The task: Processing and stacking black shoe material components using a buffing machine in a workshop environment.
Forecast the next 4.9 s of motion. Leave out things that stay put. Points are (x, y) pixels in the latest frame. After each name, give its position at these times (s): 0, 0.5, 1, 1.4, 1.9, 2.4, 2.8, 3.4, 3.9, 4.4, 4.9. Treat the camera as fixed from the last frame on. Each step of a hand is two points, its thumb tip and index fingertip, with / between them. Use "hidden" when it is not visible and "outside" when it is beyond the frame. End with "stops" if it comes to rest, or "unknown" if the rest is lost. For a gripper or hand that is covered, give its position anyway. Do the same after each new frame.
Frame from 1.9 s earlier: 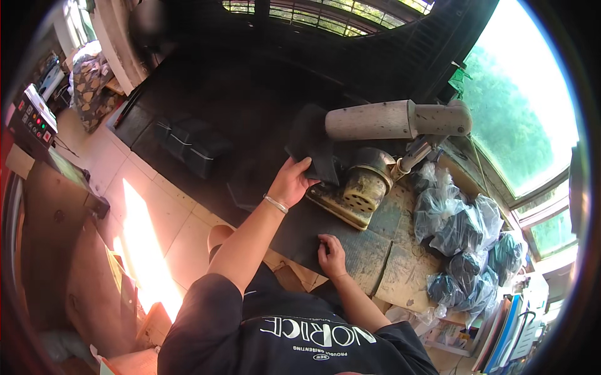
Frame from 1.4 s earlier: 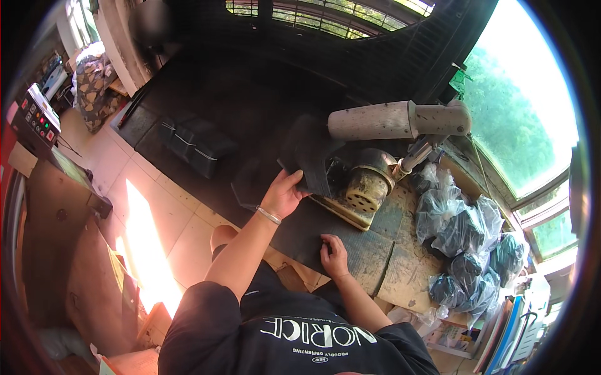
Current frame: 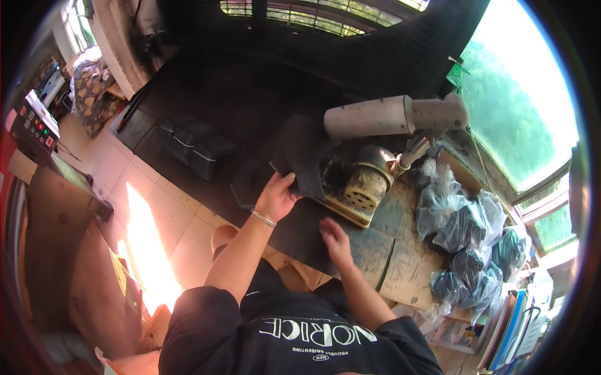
stack of black shoe pieces: (300, 157) (294, 136) (299, 133) (294, 145) (290, 156) (292, 152) (296, 153) (304, 155) (299, 158) (291, 158) (284, 154)
left hand: (288, 174)/(295, 161) (288, 152)/(293, 141) (290, 151)/(294, 138) (286, 165)/(290, 149) (281, 174)/(286, 159) (283, 169)/(289, 153) (290, 171)/(295, 154) (296, 173)/(302, 156) (290, 176)/(295, 155) (283, 178)/(287, 154) (275, 178)/(280, 153)
right hand: (324, 233)/(325, 217) (316, 150)/(305, 134) (319, 149)/(310, 135) (317, 161)/(305, 140) (311, 169)/(301, 150) (317, 163)/(305, 145) (318, 164)/(306, 150) (323, 165)/(312, 148) (317, 168)/(305, 151) (312, 170)/(300, 153) (306, 168)/(292, 150)

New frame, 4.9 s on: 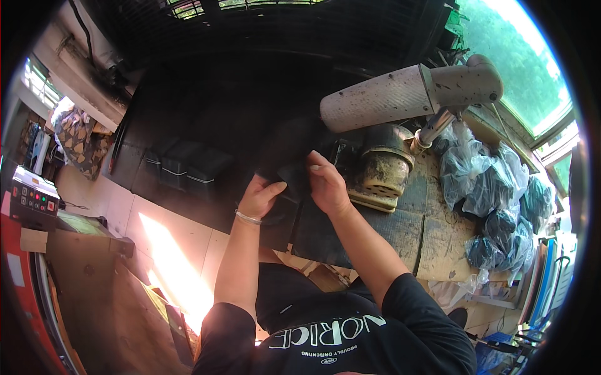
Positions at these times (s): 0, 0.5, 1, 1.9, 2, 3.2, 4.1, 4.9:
stack of black shoe pieces: (286, 157) (277, 156) (341, 221) (365, 229) (365, 230) (334, 237) (303, 105) (308, 123)
left hand: (284, 186)/(282, 156) (273, 184)/(273, 155) (316, 244)/(322, 213) (350, 248)/(341, 217) (347, 247)/(341, 219) (335, 251)/(326, 229) (302, 135)/(287, 101) (316, 146)/(305, 107)
right hand: (315, 169)/(295, 152) (305, 166)/(289, 148) (327, 245)/(317, 224) (361, 242)/(352, 235) (361, 247)/(351, 245) (352, 254)/(361, 221) (343, 249)/(339, 234) (344, 248)/(339, 234)

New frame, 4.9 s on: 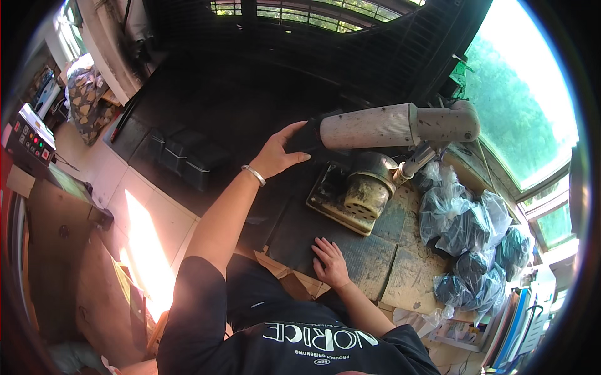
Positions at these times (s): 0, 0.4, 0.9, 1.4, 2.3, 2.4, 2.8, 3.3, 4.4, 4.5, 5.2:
stack of black shoe pieces: (308, 138) (311, 150) (310, 159) (300, 164) (313, 159) (314, 156) (310, 158) (307, 164) (308, 144) (307, 144) (296, 155)
left hand: (310, 159)/(308, 123) (305, 170)/(308, 133) (295, 180)/(299, 143) (284, 188)/(285, 147) (304, 182)/(297, 147) (308, 174)/(301, 140) (308, 176)/(298, 142) (296, 190)/(284, 156) (306, 167)/(300, 133) (305, 168)/(299, 135) (284, 186)/(274, 149)

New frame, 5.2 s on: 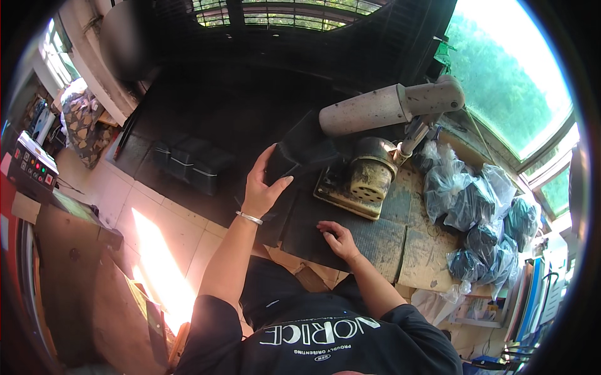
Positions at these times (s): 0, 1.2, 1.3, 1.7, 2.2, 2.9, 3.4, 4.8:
stack of black shoe pieces: (299, 148) (298, 129) (296, 131) (294, 130) (308, 119) (291, 128) (301, 120) (286, 128)
left hand: (292, 178)/(278, 145) (297, 158)/(284, 127) (294, 161)/(279, 129) (291, 161)/(275, 130) (313, 144)/(299, 115) (287, 158)/(271, 128) (302, 146)/(286, 118) (280, 159)/(261, 130)

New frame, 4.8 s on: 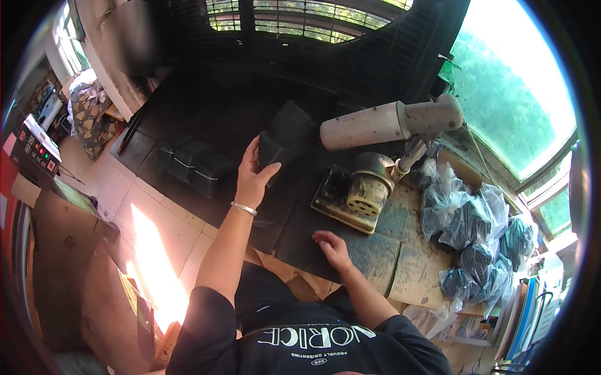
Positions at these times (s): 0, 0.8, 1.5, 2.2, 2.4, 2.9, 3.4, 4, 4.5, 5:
stack of black shoe pieces: (285, 137) (282, 159) (291, 155) (295, 167) (295, 169) (303, 184) (307, 210) (248, 209) (256, 211) (247, 243)
stack of black shoe pieces: (267, 210) (267, 210) (267, 210) (267, 210) (267, 210) (267, 210) (267, 210) (267, 210) (253, 218) (245, 245)
left hand: (278, 167)/(262, 137) (265, 171)/(272, 161) (271, 173)/(280, 159) (271, 185)/(283, 168) unknown
right hand: (321, 243)/(315, 231) (288, 162)/(287, 157) (296, 162)/(293, 158) (295, 181)/(293, 167) (296, 182)/(295, 169) (299, 211)/(294, 189) (307, 231)/(294, 206) (235, 193)/(237, 195) (247, 188)/(256, 204) (237, 221)/(243, 231)

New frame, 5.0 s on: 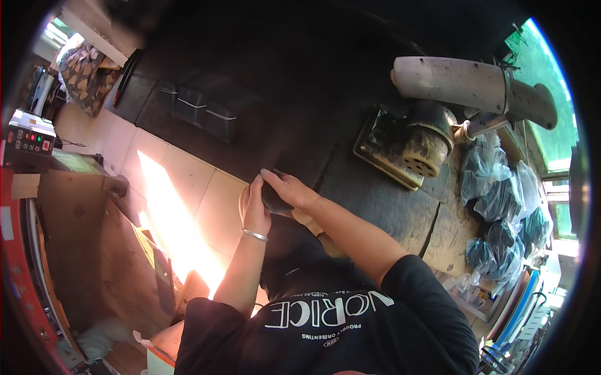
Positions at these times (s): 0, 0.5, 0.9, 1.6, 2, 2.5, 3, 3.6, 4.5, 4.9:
stack of black shoe pieces: (275, 195) (349, 202) (407, 216) (395, 200) (395, 200) (395, 199) (399, 209) (400, 202) stops
stack of black shoe pieces: (277, 203) (354, 220) hidden hidden hidden hidden hidden hidden hidden hidden
left hand: (258, 179)/(261, 176) (340, 224)/(320, 180) (388, 228)/(420, 196) (370, 215)/(389, 169) (379, 219)/(386, 169) (378, 219)/(389, 171) (379, 226)/(399, 181) (381, 218)/(391, 173) (386, 219)/(394, 175) (384, 222)/(398, 173)
right hand: (265, 171)/(269, 179) (354, 225)/(362, 194) (400, 233)/(426, 192) (396, 223)/(418, 183) (390, 226)/(423, 185) (388, 226)/(422, 185) (398, 229)/(421, 187) (399, 226)/(426, 190) (420, 214)/(432, 190) (402, 227)/(420, 184)

